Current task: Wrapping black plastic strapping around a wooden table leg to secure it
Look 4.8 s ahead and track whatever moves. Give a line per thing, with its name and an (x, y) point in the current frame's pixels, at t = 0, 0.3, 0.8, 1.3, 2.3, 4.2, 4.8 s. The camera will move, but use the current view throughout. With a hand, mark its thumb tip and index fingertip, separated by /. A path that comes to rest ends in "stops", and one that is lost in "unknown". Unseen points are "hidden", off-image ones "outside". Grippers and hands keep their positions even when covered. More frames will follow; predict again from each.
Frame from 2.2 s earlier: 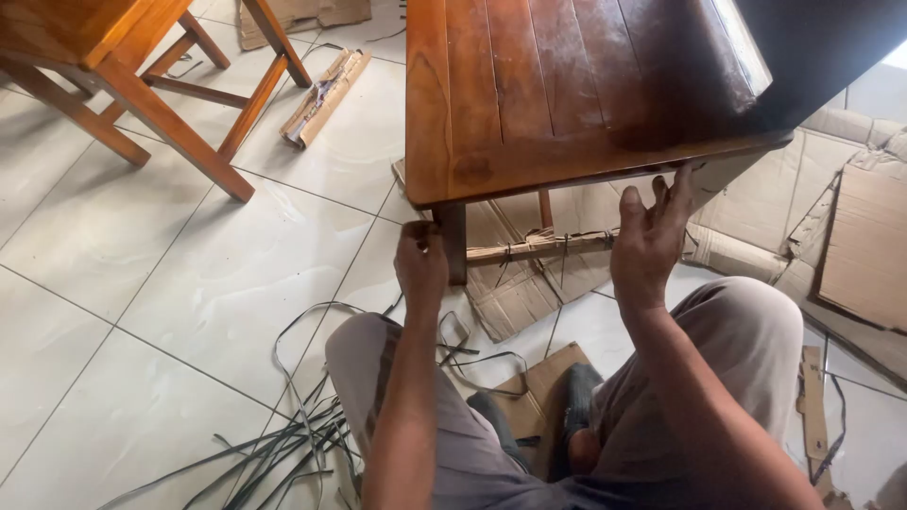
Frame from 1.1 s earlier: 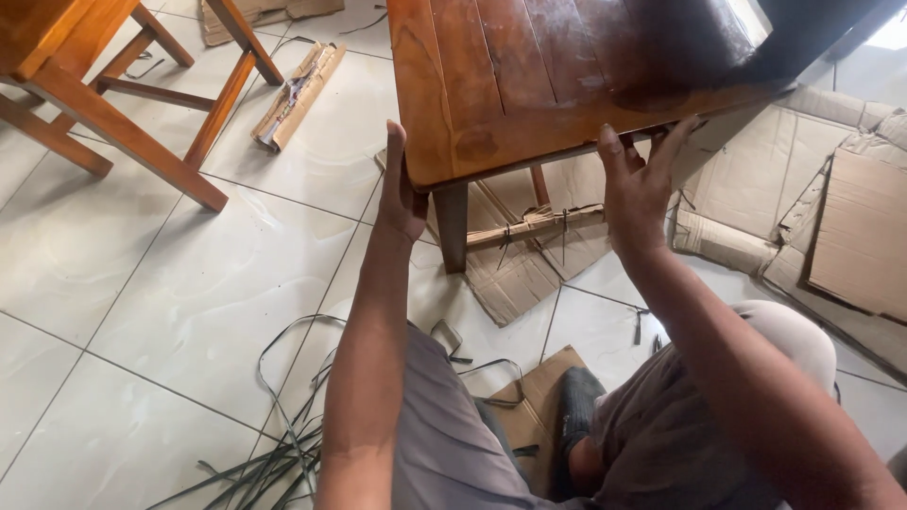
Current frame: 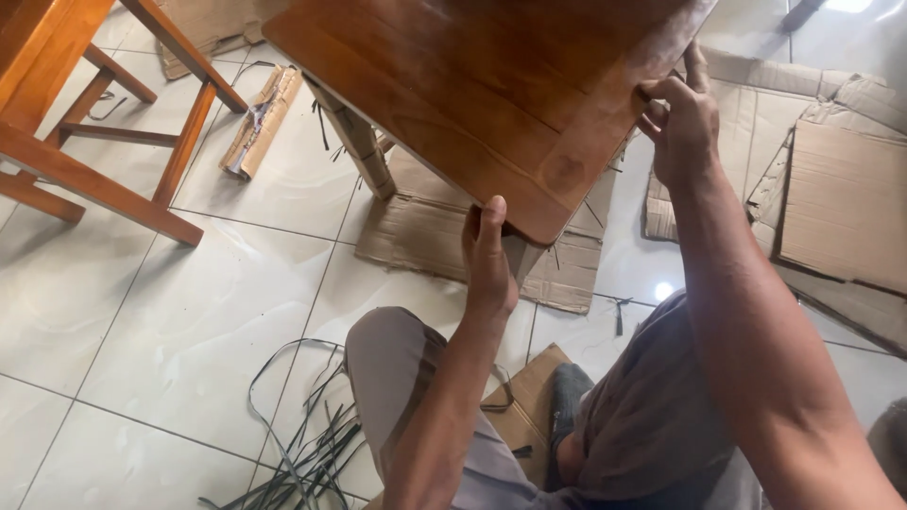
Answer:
glossy wooden chair with cardboard-wrapped legs: (489, 92) (478, 98) (480, 88) (483, 138) stops
long folded cardboard piece: hidden hidden hidden hidden outside hidden (829, 225)
left hand: (495, 207)/(508, 193) (509, 231)/(511, 207) (565, 256)/(511, 240) (687, 307)/(634, 256) (604, 264)/(607, 265) (718, 362)/(710, 353) (659, 274)/(651, 249)
right hand: (652, 93)/(688, 37) (656, 92)/(680, 34) (633, 133)/(628, 122) (652, 254)/(650, 241) (618, 251)/(611, 243) (841, 454)/(849, 459) (780, 235)/(809, 192)

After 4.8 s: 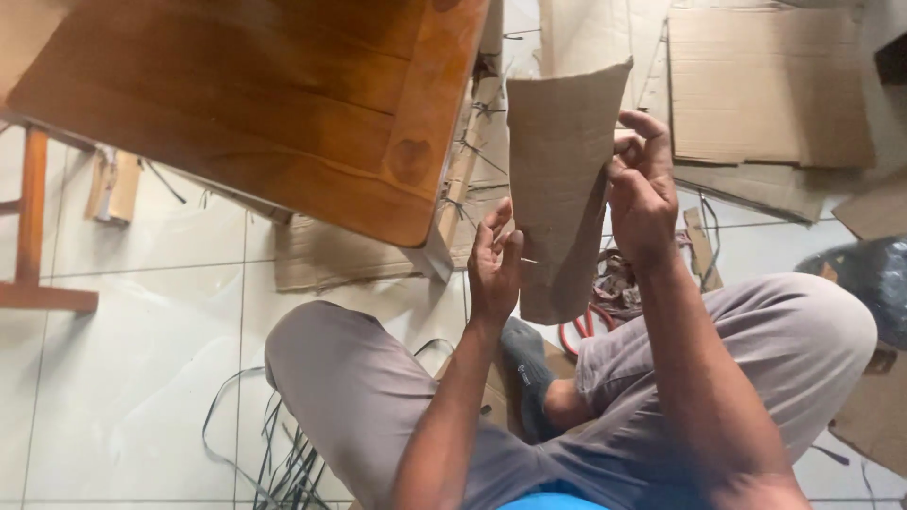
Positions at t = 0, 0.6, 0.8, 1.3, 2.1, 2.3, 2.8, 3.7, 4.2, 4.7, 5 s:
long folded cardboard piece: (563, 191) (366, 306) (356, 315) (338, 309) (368, 290) (378, 284) (363, 288) (359, 313) (358, 336) (331, 368) (348, 319)
left hand: (521, 232)/(511, 207) (390, 300)/(386, 286) (384, 285)/(367, 266) (406, 281)/(373, 232) (419, 266)/(400, 224) (352, 276)/(352, 238) (441, 267)/(401, 246) (417, 272)/(379, 265) (397, 291)/(416, 292) (414, 285)/(402, 278) (392, 273)/(388, 274)
right hand: (609, 169)/(622, 121) (433, 257)/(423, 243) (418, 256)/(415, 237) (408, 269)/(407, 240) (411, 287)/(425, 242) (408, 287)/(423, 253) (422, 269)/(421, 254) (448, 259)/(461, 253) (443, 241)/(452, 248) (401, 278)/(405, 244) (416, 253)/(418, 210)

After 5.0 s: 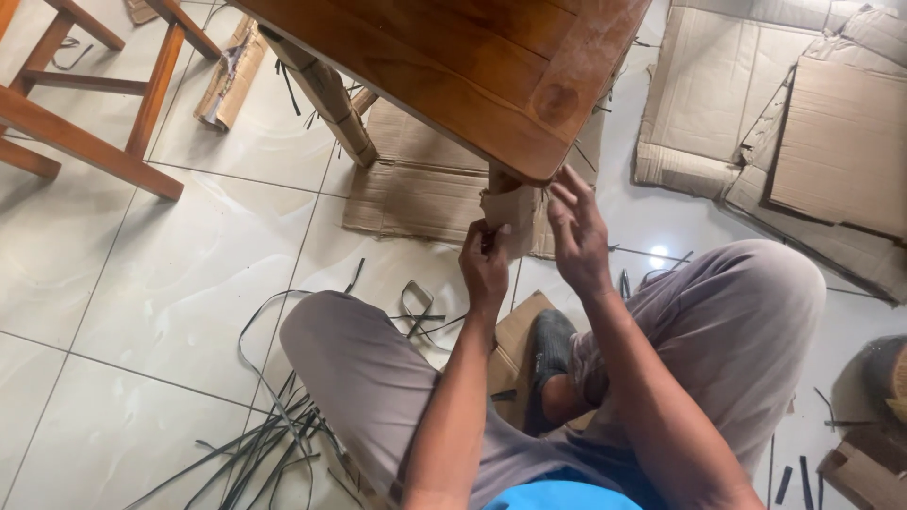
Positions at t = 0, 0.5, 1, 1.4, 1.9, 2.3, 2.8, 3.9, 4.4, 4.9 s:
long folded cardboard piece: (507, 224) (514, 214) (516, 207) (520, 206) (517, 203) (514, 201) (516, 203) (516, 206) (518, 203) (516, 214)
left hand: (507, 224)/(502, 224) (495, 225)/(487, 199) (556, 223)/(496, 170) (566, 220)/(522, 169) (554, 223)/(531, 178) (552, 217)/(531, 177) (552, 218)/(531, 173) (552, 195)/(479, 157) (557, 205)/(515, 170) (547, 219)/(488, 180)
right hand: (551, 201)/(563, 164) (505, 221)/(532, 177) (525, 208)/(542, 179) (530, 220)/(539, 186) (513, 227)/(529, 184) (513, 245)/(531, 185) (525, 245)/(534, 220) (510, 238)/(524, 219) (517, 243)/(528, 217) (518, 255)/(539, 222)

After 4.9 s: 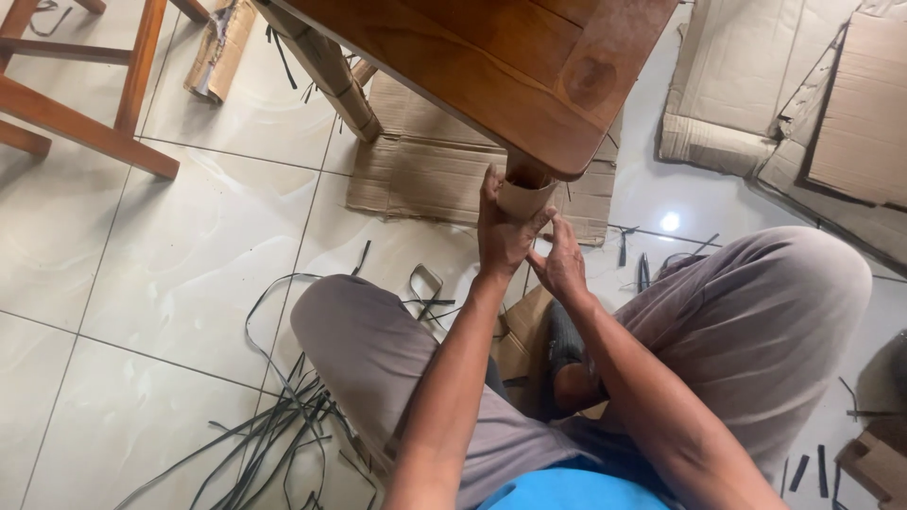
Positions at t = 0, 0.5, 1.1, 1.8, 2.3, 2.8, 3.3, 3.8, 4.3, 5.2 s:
long folded cardboard piece: (524, 204) (527, 207) (517, 217) (526, 238) stops
short black plastic strap: hidden hidden hidden hidden hidden hidden hidden (316, 410) (346, 402) hidden
left hand: (557, 211)/(494, 168) (556, 213)/(489, 172) (558, 235)/(483, 187) (446, 234)/(440, 230) (425, 327)/(426, 327) (353, 415)/(342, 412) (339, 431)/(333, 426) (320, 406)/(318, 404) (353, 396)/(347, 394) (303, 483)/(295, 484)
right hand: (525, 245)/(548, 210) (520, 249)/(547, 214) (514, 263)/(553, 210) (510, 325)/(520, 321) (459, 350)/(465, 347) (425, 380)/(429, 373) (427, 389)/(429, 381) (402, 379)/(404, 370) (366, 418)/(366, 409) (389, 446)/(384, 425)

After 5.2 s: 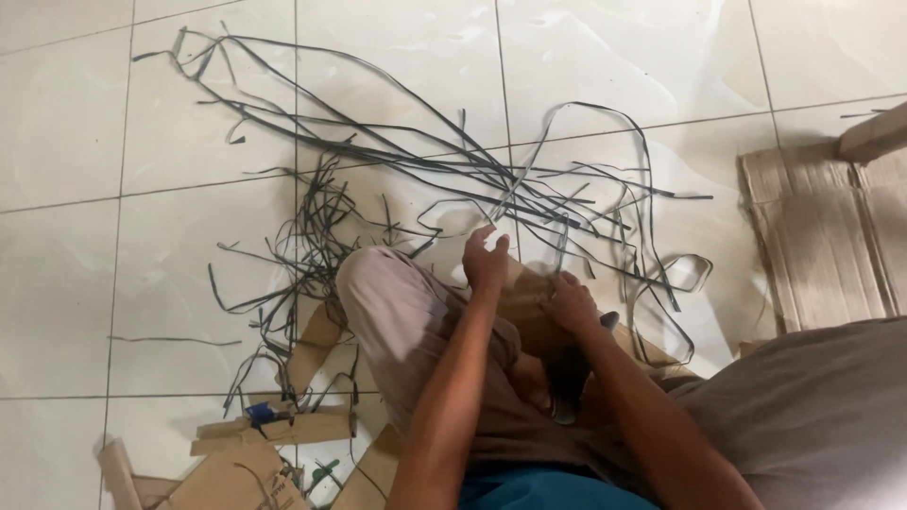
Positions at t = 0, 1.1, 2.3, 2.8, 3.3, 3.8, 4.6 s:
black plastic strap: hidden hidden (611, 276) (656, 279) (660, 279) (721, 280) (731, 281)
black plastic strap: hidden hidden (615, 250) (632, 268) (631, 278) (598, 246) (645, 202)
left hand: (506, 236)/(493, 227) (348, 242)/(332, 244) (620, 256)/(621, 258) (632, 284)/(628, 284) (638, 288)/(630, 286) (598, 258)/(596, 258) (639, 213)/(629, 203)
right hand: (540, 294)/(548, 280) (577, 344)/(577, 329) (676, 289)/(669, 289) (663, 277)/(658, 279) (662, 275)/(658, 281) (725, 275)/(721, 275) (731, 282)/(720, 285)

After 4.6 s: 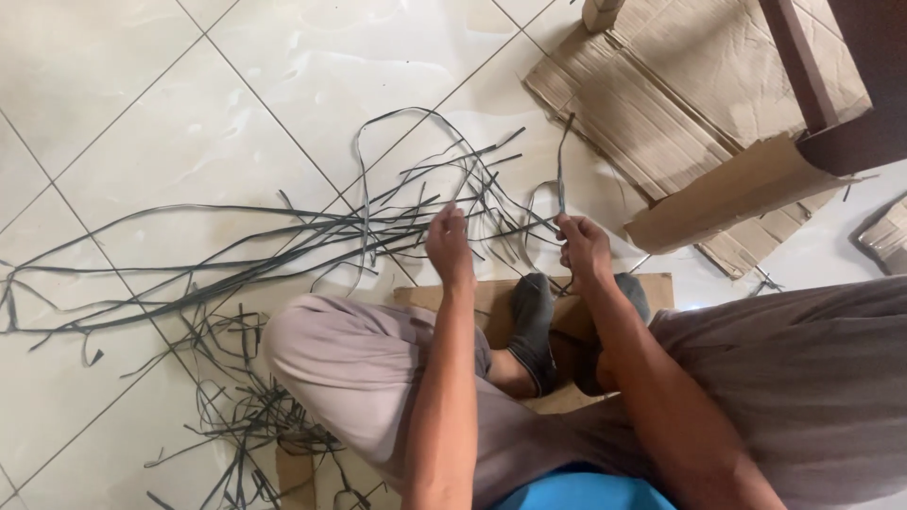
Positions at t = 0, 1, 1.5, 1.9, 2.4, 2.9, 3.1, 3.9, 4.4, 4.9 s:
long folded cardboard piece: (727, 195) (727, 195) (722, 168) (745, 155) (774, 142) (761, 142) (760, 144) (755, 158) (742, 158) (753, 152)
black plastic strap: (563, 215) (773, 240) (840, 173) (888, 160) outside (822, 219) (824, 225) (818, 236) (803, 230) (799, 66)
left hand: (460, 209)/(450, 203) (732, 190)/(720, 150) (778, 143)/(785, 101) (803, 130)/(808, 86) (884, 151)/(858, 71) (875, 142)/(849, 79) (868, 146)/(839, 89) (799, 177)/(850, 87) (818, 67)/(827, 75) (798, 69)/(794, 78)
right hand: (563, 217)/(559, 223) (777, 236)/(769, 223) (837, 156)/(836, 143) (874, 138)/(870, 127) outside/(878, 128) (896, 164)/(902, 152) outside (840, 142)/(874, 118) (823, 136)/(861, 109) (820, 130)/(850, 118)

